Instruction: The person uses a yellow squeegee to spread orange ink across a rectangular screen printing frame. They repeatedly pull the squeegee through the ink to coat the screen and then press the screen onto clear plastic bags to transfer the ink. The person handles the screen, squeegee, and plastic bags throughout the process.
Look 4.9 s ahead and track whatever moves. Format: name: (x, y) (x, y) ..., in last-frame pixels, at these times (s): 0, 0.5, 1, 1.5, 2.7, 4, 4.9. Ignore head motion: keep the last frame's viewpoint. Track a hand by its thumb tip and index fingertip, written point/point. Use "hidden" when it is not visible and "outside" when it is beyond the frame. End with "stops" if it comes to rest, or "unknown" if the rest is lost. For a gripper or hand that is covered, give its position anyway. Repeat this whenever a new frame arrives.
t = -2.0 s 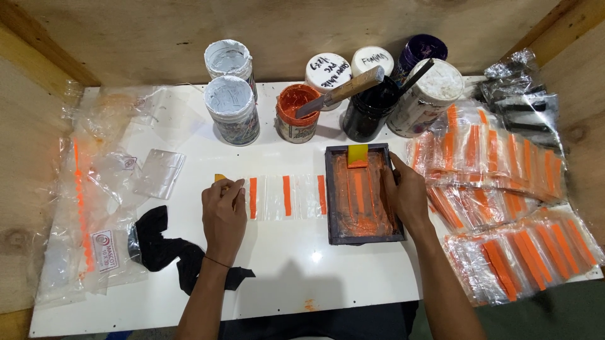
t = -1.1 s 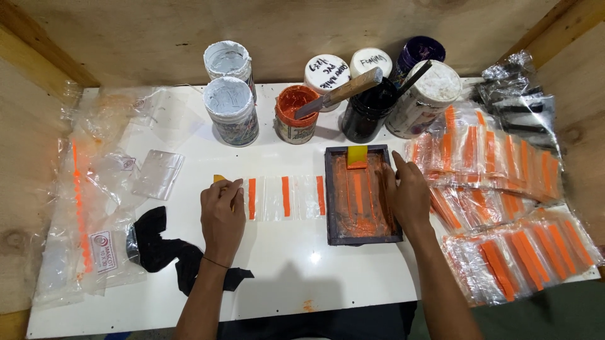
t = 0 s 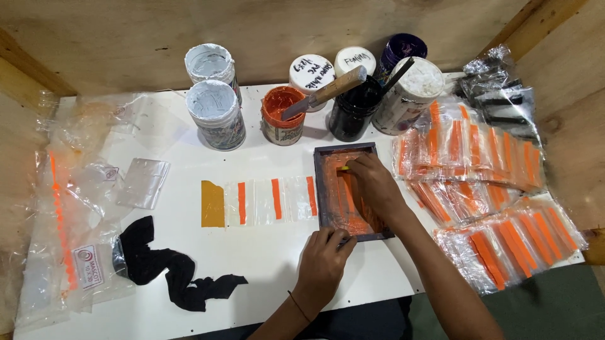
yellow squeegee: (344, 169) (344, 180) (348, 198) (352, 219) (344, 160) (350, 153) (350, 153)
left hand: (343, 245)/(353, 237) (345, 245)/(354, 239) (349, 248)/(354, 237) (350, 248)/(354, 238) (341, 244)/(352, 240) (226, 186)/(227, 181) (224, 189)/(227, 181)
right hand: (354, 171)/(346, 168) (353, 185)/(346, 177) (354, 210)/(349, 196) (365, 230)/(353, 217) (353, 169)/(343, 153) (373, 165)/(376, 152) (373, 164)/(378, 150)

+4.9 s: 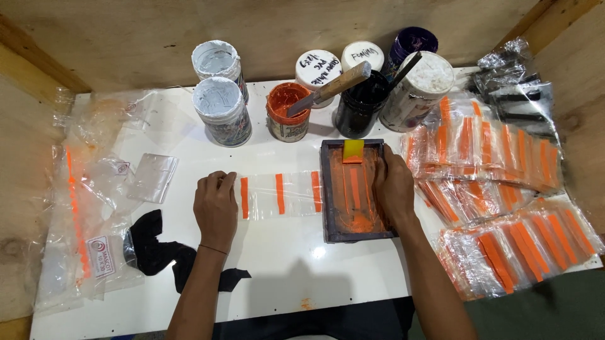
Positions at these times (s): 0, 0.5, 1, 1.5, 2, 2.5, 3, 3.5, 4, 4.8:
dark rectangular screen printing frame: (358, 190) (358, 190) (359, 189) (359, 189) (360, 189) (360, 188) (361, 188) (346, 207) (311, 266) (307, 271)
clear plastic bag strip with orange stripes: (282, 194) (282, 194) (282, 193) (283, 194) (282, 194) (283, 193) (283, 194) (271, 195) (298, 192) (297, 192)
right hand: (379, 161)/(384, 147) (380, 160)/(385, 146) (380, 159)/(385, 146) (381, 159)/(385, 145) (381, 159)/(386, 145) (381, 159)/(385, 145) (381, 159)/(386, 145) (352, 165)/(352, 147) (274, 239)/(255, 231) (366, 169)/(359, 158)

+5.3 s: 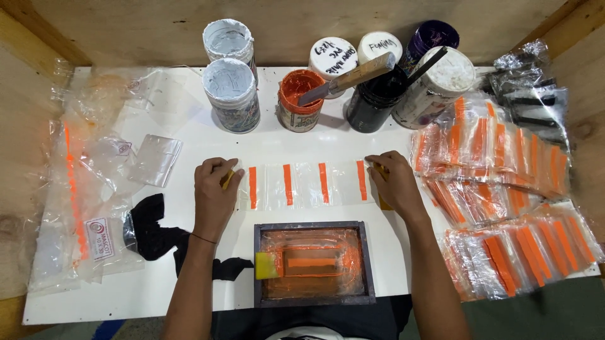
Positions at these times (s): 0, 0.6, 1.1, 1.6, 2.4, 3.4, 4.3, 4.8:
clear plastic bag strip with orange stripes: (306, 184) (303, 181) (306, 177) (313, 166) (485, 223) (580, 258) (581, 260) (561, 252)
left hand: (239, 171)/(236, 162) (237, 169)/(238, 165) (238, 171)/(240, 163) (237, 169)/(243, 159) (384, 237)/(392, 221) (505, 272)/(509, 257) (505, 270)/(508, 255) (500, 269)/(510, 257)
right hand: (372, 169)/(369, 157) (368, 167)/(367, 159) (374, 162)/(373, 155) (386, 158)/(384, 150) (572, 200)/(571, 197) outside outside outside/(604, 220)

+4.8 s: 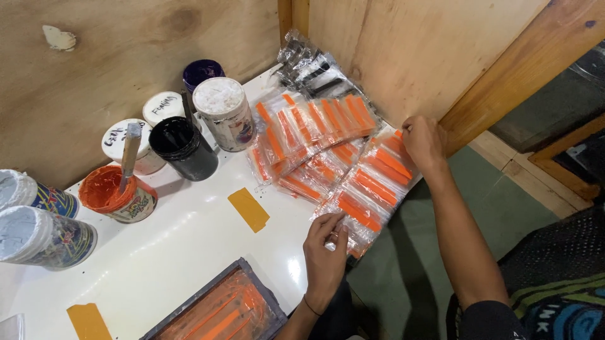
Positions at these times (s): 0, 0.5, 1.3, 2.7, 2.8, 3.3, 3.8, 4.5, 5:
clear plastic bag strip with orange stripes: (372, 184) (369, 185) (361, 218) hidden hidden hidden hidden hidden hidden
blank clear plastic bag strip: hidden hidden hidden (10, 301) (0, 309) outside outside outside outside
left hand: (344, 227)/(347, 211) (339, 227)/(342, 212) (283, 251)/(290, 240) (2, 333)/(1, 321) outside outside outside outside outside
right hand: (413, 131)/(404, 131) (414, 136)/(407, 146) (383, 139)/(381, 147) (37, 300)/(37, 291) (31, 306)/(30, 297) (12, 328)/(4, 321) outside outside (16, 328)/outside

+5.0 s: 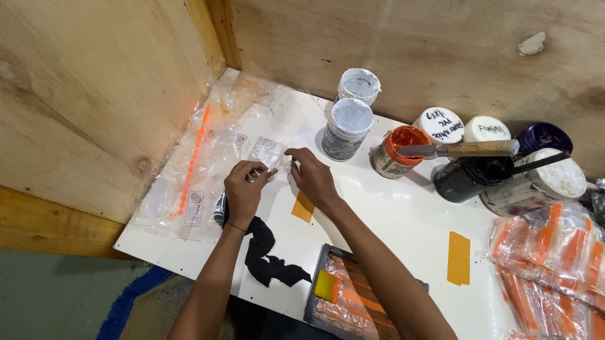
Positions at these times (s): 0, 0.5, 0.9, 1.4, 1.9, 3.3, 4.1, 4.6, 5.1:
dark rectangular screen printing frame: (363, 299) (363, 299) (363, 299) (363, 299) (363, 299) (363, 299) (363, 299) (370, 303) (371, 262)
blank clear plastic bag strip: (269, 161) (271, 162) (285, 167) (297, 176) (306, 179) (418, 217) (412, 224) (419, 218) (436, 213)
left hand: (276, 168)/(266, 169) (249, 161)/(249, 163) (253, 161)/(245, 152) (282, 176)/(286, 173) (278, 174)/(284, 171) (330, 195)/(334, 188) (326, 211)/(331, 201) (324, 204)/(329, 199) (324, 201)/(325, 196)
right hand: (292, 167)/(286, 156) (304, 178)/(287, 156) (306, 186)/(301, 173) (314, 188)/(306, 181) (327, 195)/(317, 191) (442, 240)/(442, 224) (449, 257)/(452, 237) (377, 271)/(373, 256) (402, 243)/(402, 232)

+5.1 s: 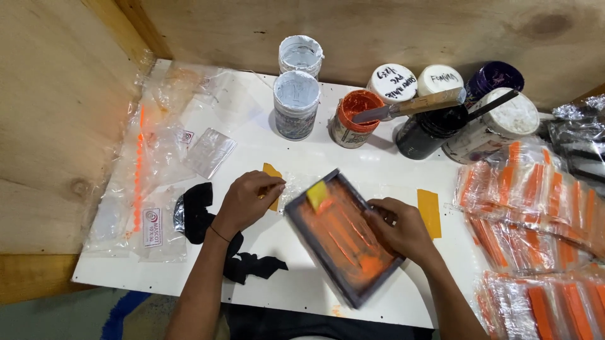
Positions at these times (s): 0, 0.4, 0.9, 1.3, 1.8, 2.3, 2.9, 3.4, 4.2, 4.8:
dark rectangular screen printing frame: (344, 237) (307, 201) (300, 198) stops
yellow squeegee: (320, 196) (320, 196) (320, 196) (320, 196) (320, 196) (320, 196) (320, 196) (299, 159) (296, 179) (297, 201)
blank clear plastic bag strip: (364, 193) (333, 198) stops
left hand: (282, 187)/(283, 182) (276, 176)/(273, 169) (269, 173)/(269, 166) (270, 174)/(271, 167) (272, 174)/(270, 166) (270, 173)/(268, 167) (274, 176)/(270, 161) (278, 180)/(276, 160) stops
right hand: (368, 213)/(367, 202) (332, 200)/(342, 194) (323, 199)/(333, 195) (325, 200)/(334, 195) (323, 200)/(335, 194) (344, 191)/(347, 186) (345, 187)/(343, 180) (303, 159)/(303, 150) (300, 185)/(298, 182) (300, 210)/(297, 203)

